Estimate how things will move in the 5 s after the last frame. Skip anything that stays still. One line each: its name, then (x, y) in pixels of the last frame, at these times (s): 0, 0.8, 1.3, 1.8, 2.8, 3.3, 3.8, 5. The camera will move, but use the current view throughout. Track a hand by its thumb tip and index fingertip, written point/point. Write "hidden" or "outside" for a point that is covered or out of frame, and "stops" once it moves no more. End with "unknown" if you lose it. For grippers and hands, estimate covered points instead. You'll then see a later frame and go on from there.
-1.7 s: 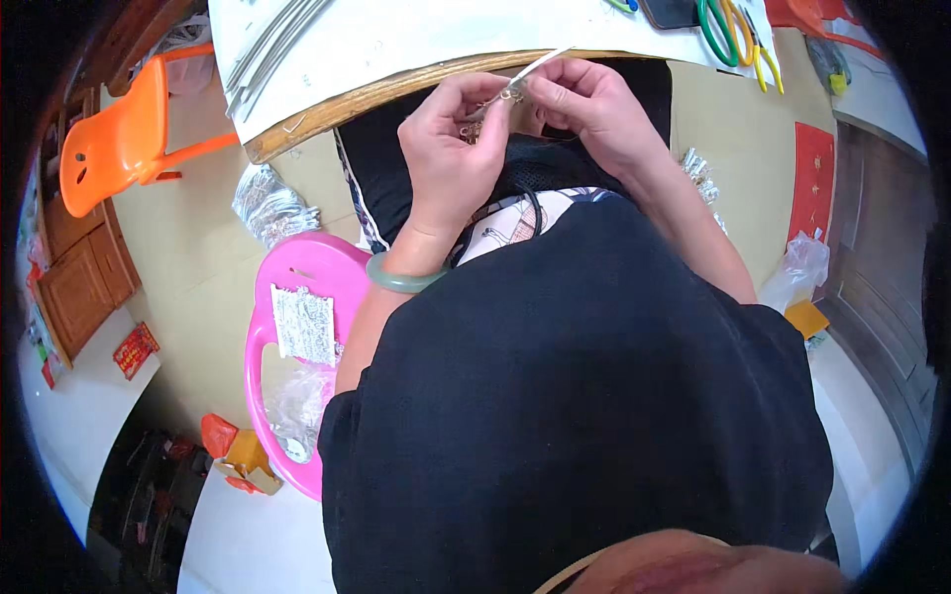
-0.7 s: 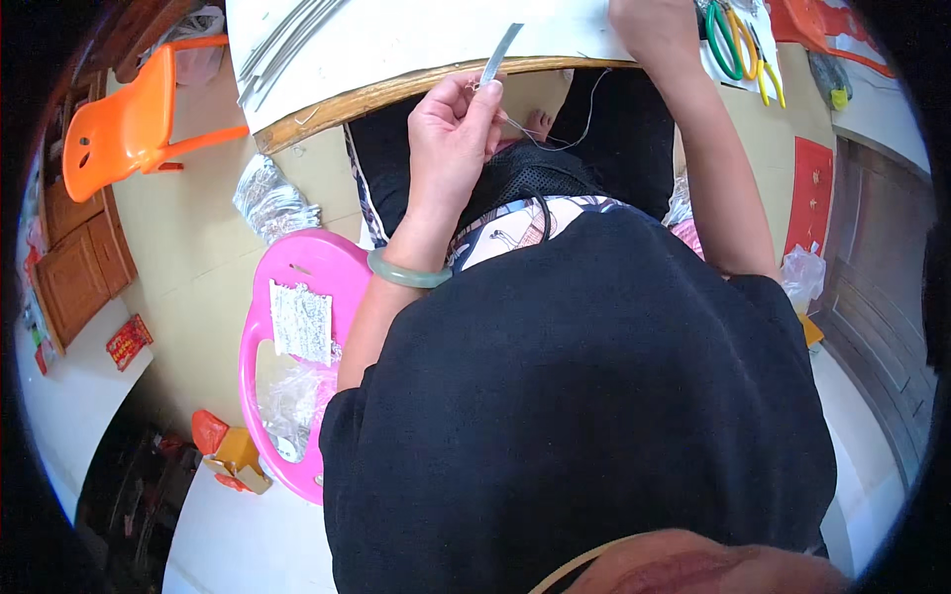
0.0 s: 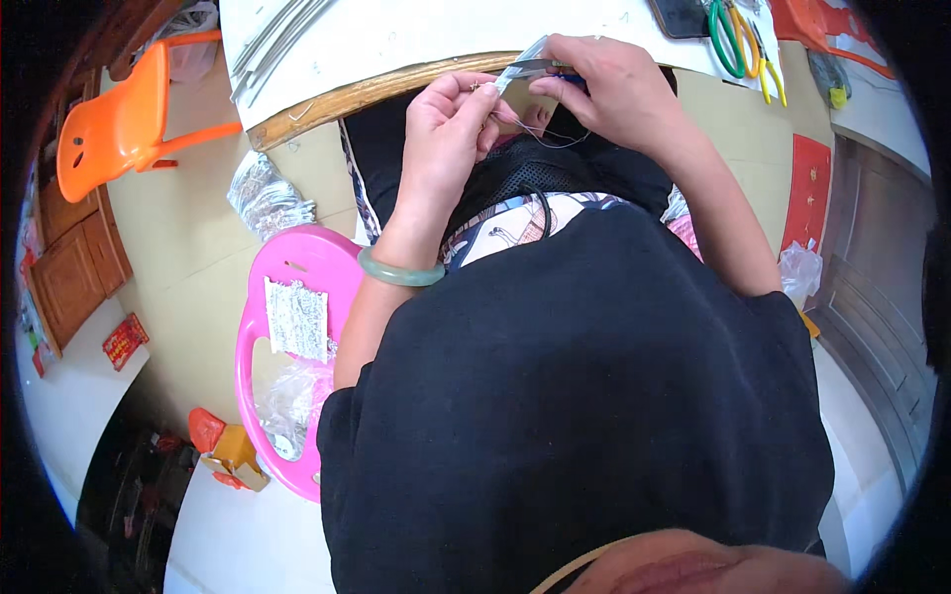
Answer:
silver ribbon strip with gold rhinestone trim: (496, 88) (499, 91) (517, 102) (505, 91) (521, 86) stops
blue and green thread snips: (544, 68) (561, 71) (551, 80) (563, 69) (550, 76) (573, 55) (545, 77) (558, 79)
left hand: (491, 85)/(501, 84) (491, 84)/(507, 86) (506, 89)/(521, 91) (495, 84)/(513, 78) (515, 91)/(525, 93) (516, 85)/(524, 84) (517, 91)/(515, 82) (509, 87)/(515, 85)
right hand: (541, 84)/(554, 56) (550, 90)/(560, 62) (544, 95)/(552, 67) (553, 85)/(568, 62) (544, 86)/(554, 80) (553, 63)/(549, 71) (530, 81)/(531, 80) (534, 92)/(533, 91)

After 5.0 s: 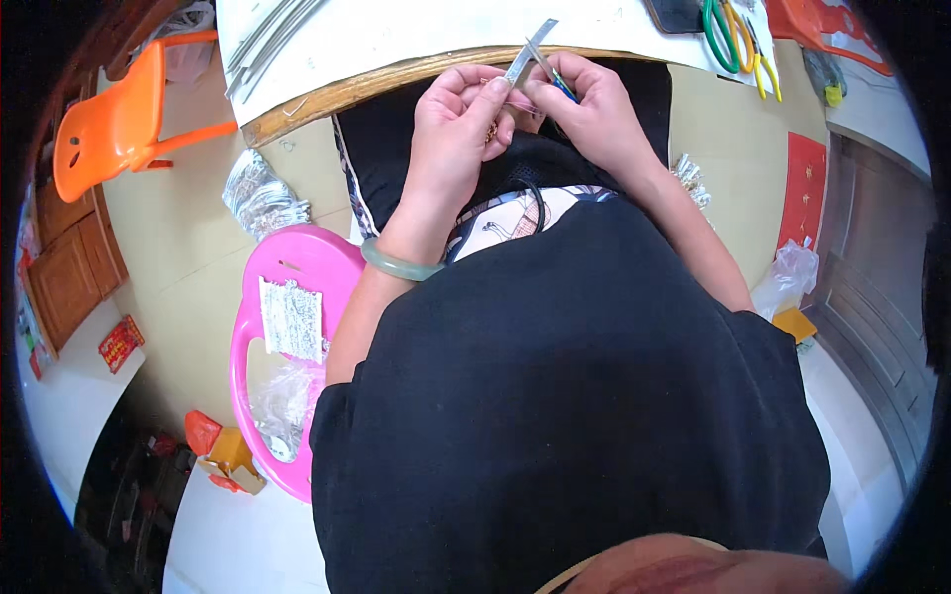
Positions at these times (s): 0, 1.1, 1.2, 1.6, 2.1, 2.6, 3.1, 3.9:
silver ribbon strip with gold rhinestone trim: (508, 80) (516, 93) (516, 94) (524, 92) (522, 89) (501, 83) (503, 81) (509, 82)
blue and green thread snips: (551, 74) (560, 65) (561, 66) (561, 57) (561, 65) (556, 77) (549, 89) (552, 88)
left hand: (502, 82)/(508, 80) (522, 99)/(511, 93) (520, 97)/(511, 93) (524, 98)/(517, 95) (518, 90)/(521, 87) (495, 83)/(508, 84) (493, 84)/(508, 83) (501, 84)/(504, 77)
right hand: (527, 87)/(526, 87) (533, 73)/(526, 73) (533, 74)/(527, 74) (542, 71)/(531, 84) (532, 69)/(528, 76) (536, 87)/(547, 63) (531, 102)/(539, 76) (540, 99)/(546, 75)

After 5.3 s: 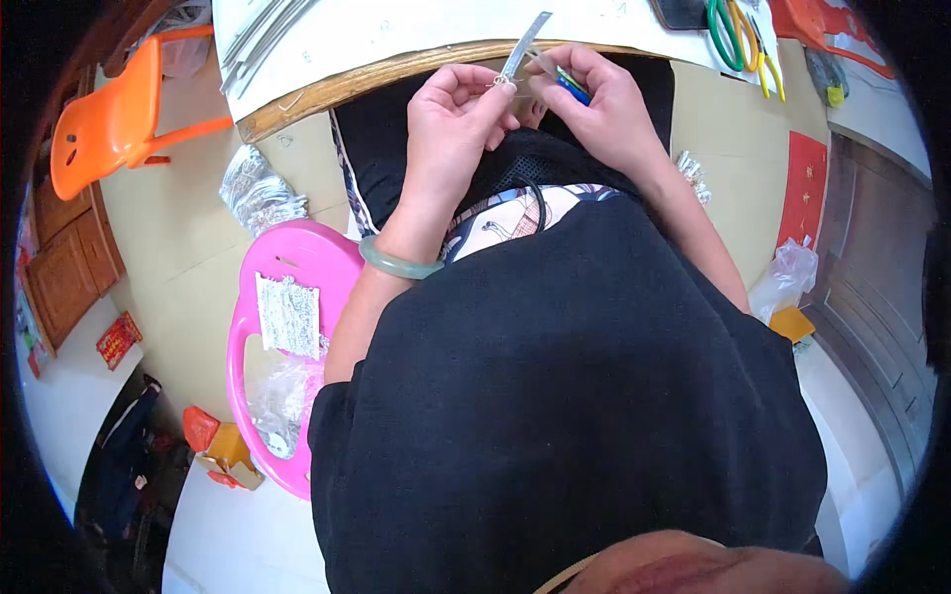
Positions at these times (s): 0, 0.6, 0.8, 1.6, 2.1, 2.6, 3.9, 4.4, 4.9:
silver ribbon strip with gold rhinestone trim: (504, 79) (509, 76) (510, 78) (519, 80) (520, 83) (523, 83) (447, 70) (476, 78) (472, 79)
blue and green thread snips: (560, 77) (551, 84) (551, 84) (532, 80) (534, 82) (548, 85) outside stops
needle with thin thread: hidden hidden hidden hidden hidden hidden (487, 130) (564, 52) (594, 70)
left hand: (509, 86)/(502, 81) (503, 83)/(507, 79) (502, 83)/(508, 80) (509, 86)/(519, 82) (517, 91)/(518, 86) (518, 91)/(517, 84) (443, 71)/(452, 63) (475, 87)/(477, 57) (479, 86)/(476, 56)
right hand: (541, 80)/(539, 72) (536, 100)/(544, 80) (536, 100)/(540, 82) (539, 85)/(530, 102) (532, 91)/(531, 94) (538, 92)/(538, 91) (658, 47)/(631, 61) (743, 35)/(725, 15) (761, 45)/(740, 50)

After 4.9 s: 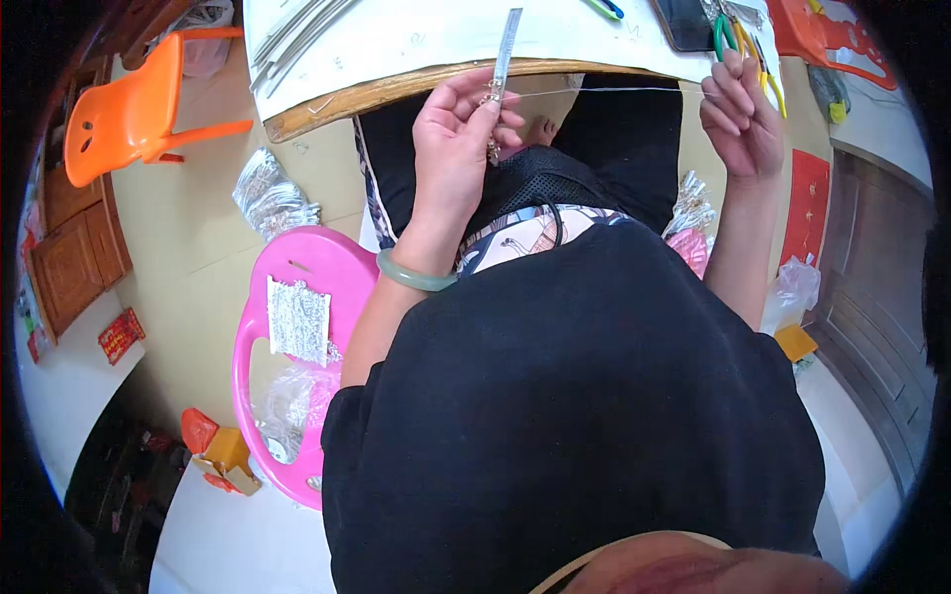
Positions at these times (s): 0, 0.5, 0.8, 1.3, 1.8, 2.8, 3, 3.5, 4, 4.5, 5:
silver ribbon strip with gold rhinestone trim: (495, 95) (494, 98) (488, 102) (497, 98) (527, 111) (537, 116) (534, 113) (538, 111) (537, 114) (541, 116) (541, 106)
needle with thin thread: (609, 89) (610, 85) (609, 76) (618, 91) (594, 200) (592, 198) (592, 201) (590, 195) (589, 192) (586, 195) (596, 186)
left hand: (502, 101)/(498, 73) (494, 101)/(470, 82) (485, 101)/(473, 89) (496, 99)/(497, 82) (527, 115)/(534, 99) (540, 124)/(536, 108) (532, 120)/(528, 108) (539, 119)/(533, 103) (540, 118)/(535, 103) (540, 124)/(536, 112) (534, 116)/(542, 104)
right hand: (763, 64)/(743, 70) (773, 62)/(754, 63) (763, 62)/(738, 41) (765, 72)/(745, 62) (572, 88)/(562, 88) (565, 90)/(550, 90) (565, 86)/(550, 86) (570, 82)/(557, 82) (568, 84)/(555, 83) (567, 87)/(551, 87) (593, 65)/(577, 59)

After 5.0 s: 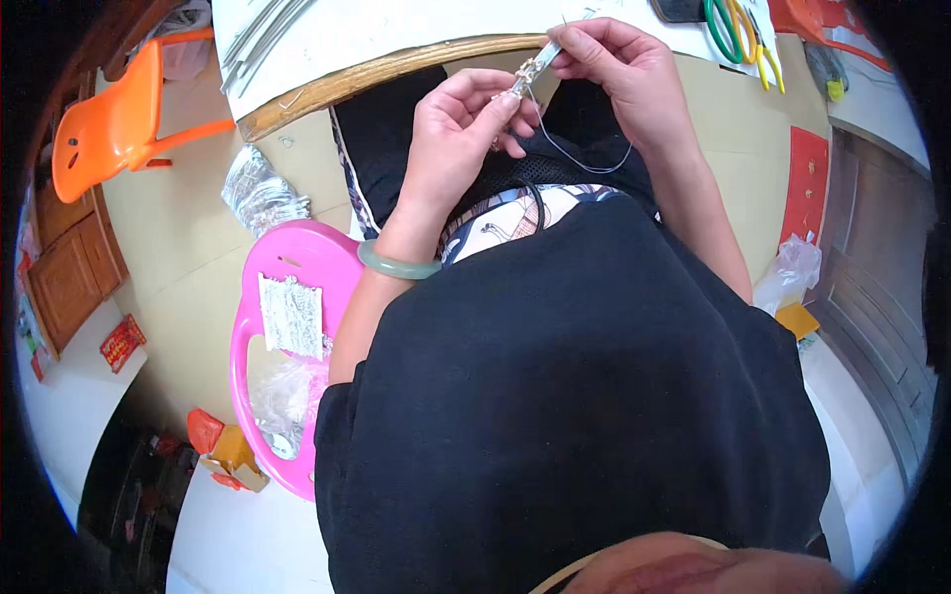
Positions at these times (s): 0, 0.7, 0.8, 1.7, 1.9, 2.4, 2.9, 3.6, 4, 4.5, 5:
silver ribbon strip with gold rhinestone trim: (520, 83) (502, 70) (501, 70) (511, 73) (511, 70) outside (469, 14) (469, 14) (479, 16) (483, 21) (535, 93)
needle with thin thread: (582, 165) (572, 159) (572, 163) (554, 171) (558, 156) (524, 109) (487, 66) (487, 68) (476, 94) (459, 134) (527, 60)
left hand: (512, 94)/(521, 82) (502, 86)/(506, 70) (501, 86)/(505, 73) (506, 91)/(500, 84) (504, 89)/(498, 82) (455, 25)/(454, 17) (464, 36)/(465, 24) (460, 35)/(465, 21) (468, 50)/(470, 33) (468, 39)/(464, 29) (516, 93)/(516, 79)
right hand: (574, 38)/(557, 32) (544, 76)/(541, 68) (542, 84)/(535, 72) (529, 93)/(527, 83) (524, 89)/(523, 81) outside (484, 9)/(472, 5) (485, 4)/(475, 5) (493, 15)/(497, 11) (508, 11)/(480, 19) outside

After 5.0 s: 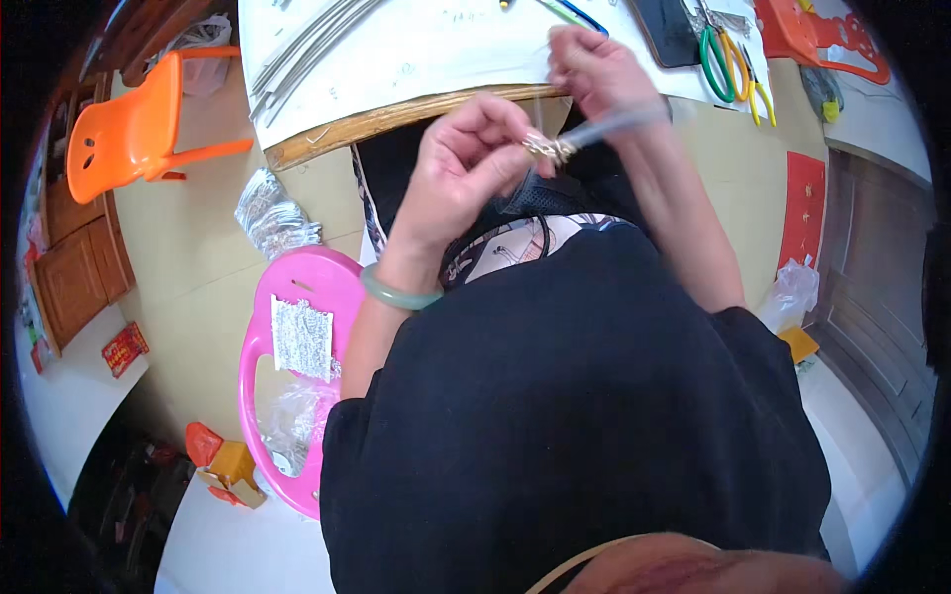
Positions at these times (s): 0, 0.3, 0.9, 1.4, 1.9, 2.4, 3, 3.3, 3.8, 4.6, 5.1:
silver ribbon strip with gold rhinestone trim: (544, 147) (466, 67) (443, 80) (408, 53) (402, 61) stops
blue and green thread snips: (574, 13) (574, 13) (574, 13) (574, 13) (570, 12) (567, 10) outside (469, 63) (434, 68) (429, 70) (540, 24)
needle with thin thread: (536, 113) hidden hidden hidden hidden (365, 114) (373, 131) (381, 135) (387, 140) (396, 149) hidden
left hand: (527, 147)/(527, 134) (450, 94)/(458, 70) (434, 92)/(443, 77) (404, 66)/(396, 44) (509, 82)/(521, 49) (296, 98)/(340, 78) (289, 128)/(349, 106) (301, 130)/(368, 108) (324, 136)/(397, 129) (340, 135)/(424, 141) (370, 119)/(444, 116)
right hand: (557, 42)/(545, 47) (635, 38)/(611, 41) (708, 41)/(694, 40) (606, 24)/(594, 27) outside (569, 27)/(584, 8) (594, 8)/(594, 6) (469, 69)/(475, 44) (442, 74)/(457, 53) (433, 81)/(447, 62) (538, 38)/(552, 27)

